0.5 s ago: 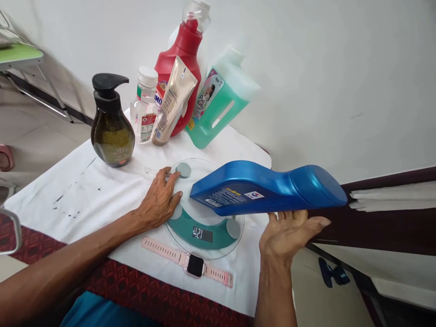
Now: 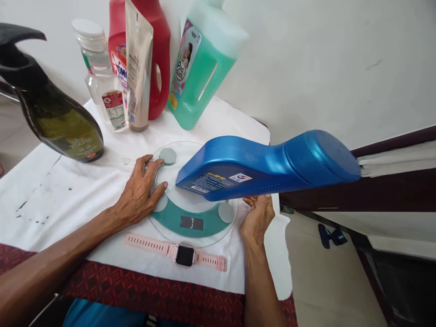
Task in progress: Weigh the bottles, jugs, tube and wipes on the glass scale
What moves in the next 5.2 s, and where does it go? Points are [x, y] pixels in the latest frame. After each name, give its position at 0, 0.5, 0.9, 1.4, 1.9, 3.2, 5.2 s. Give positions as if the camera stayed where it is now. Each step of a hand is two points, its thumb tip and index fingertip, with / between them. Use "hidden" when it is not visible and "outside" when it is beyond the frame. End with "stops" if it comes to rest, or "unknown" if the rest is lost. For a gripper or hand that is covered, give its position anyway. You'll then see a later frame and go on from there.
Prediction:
blue plastic bottle: [245, 169] [245, 169] [245, 169] [235, 167] [234, 163] hidden [297, 41]
right hand: [269, 190]/[249, 189] [261, 190]/[249, 193] [260, 189]/[248, 190] [265, 175]/[260, 153] [263, 151]/[254, 162] unknown

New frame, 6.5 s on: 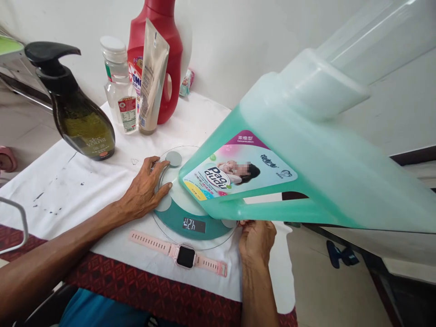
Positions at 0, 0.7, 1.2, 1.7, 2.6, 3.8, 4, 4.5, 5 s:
translucent jug of green liquid: [286, 168] [286, 168] [268, 167] [272, 156] [271, 88] [272, 94] stops
beige squeeze tube: [153, 77] [153, 77] [153, 77] [153, 77] [153, 77] [236, 138] [244, 169] [264, 177] [264, 177]
right hand: [251, 203]/[252, 220] [337, 235]/[280, 197] [352, 205]/[304, 213] [377, 160]/[341, 188] [299, 70]/[286, 87] [247, 115]/[252, 159] [258, 156]/[261, 200] [344, 246]/[277, 198] [265, 201]/[245, 208]

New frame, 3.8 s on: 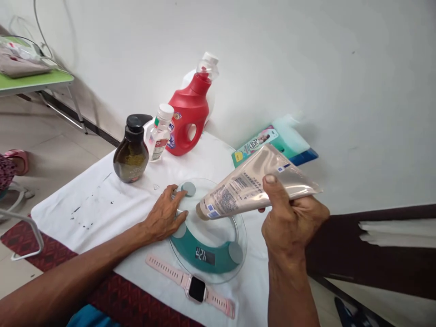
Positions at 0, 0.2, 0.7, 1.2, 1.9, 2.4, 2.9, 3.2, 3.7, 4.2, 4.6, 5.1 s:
beige squeeze tube: [252, 184] [258, 210] [275, 220] [275, 220] [275, 220] [275, 220] [265, 223] [271, 208] [257, 132] [255, 131] stops
right hand: [264, 174]/[266, 205] [272, 205]/[274, 239] [339, 287]/[283, 238] [271, 240]/[252, 244] [255, 244]/[251, 256] [280, 253]/[272, 251] [229, 231]/[231, 229] [256, 211]/[250, 226] [251, 137]/[245, 145] unknown

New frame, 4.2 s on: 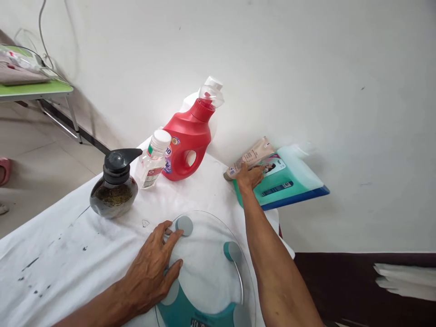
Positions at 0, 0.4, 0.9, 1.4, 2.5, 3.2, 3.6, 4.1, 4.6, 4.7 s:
red OMO detergent jug: [187, 141] [187, 141] [187, 141] [203, 148] [313, 317] stops

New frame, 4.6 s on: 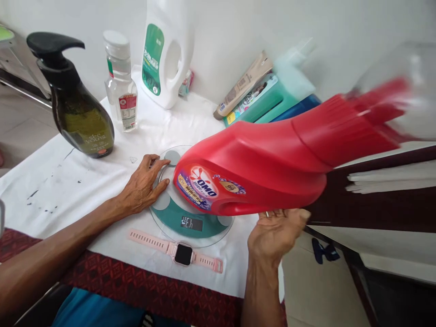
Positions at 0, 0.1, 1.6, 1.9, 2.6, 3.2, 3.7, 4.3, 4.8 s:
red OMO detergent jug: [262, 165] [262, 165] [294, 118] [285, 108] stops
white jug with green label: [167, 53] [167, 53] [167, 53] [167, 53] [174, 57] [180, 61] [267, 168] [291, 178] [291, 178]
right hand: [299, 207]/[271, 198] [330, 210]/[280, 186] [324, 128]/[294, 151] unknown

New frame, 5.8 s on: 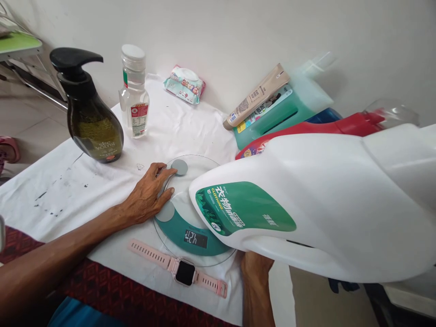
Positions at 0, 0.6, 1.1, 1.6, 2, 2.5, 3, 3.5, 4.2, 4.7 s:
white jug with green label: [313, 202] [313, 202] [301, 203] [296, 204] [353, 219] [356, 98] [262, 112] [262, 108] stops
right hand: [247, 226]/[249, 217] [252, 222]/[253, 211] [355, 257]/[317, 267] [333, 241]/[321, 274] [410, 252]/[397, 303] [412, 102]/[384, 156] [276, 100]/[271, 119] [203, 85]/[231, 55] unknown

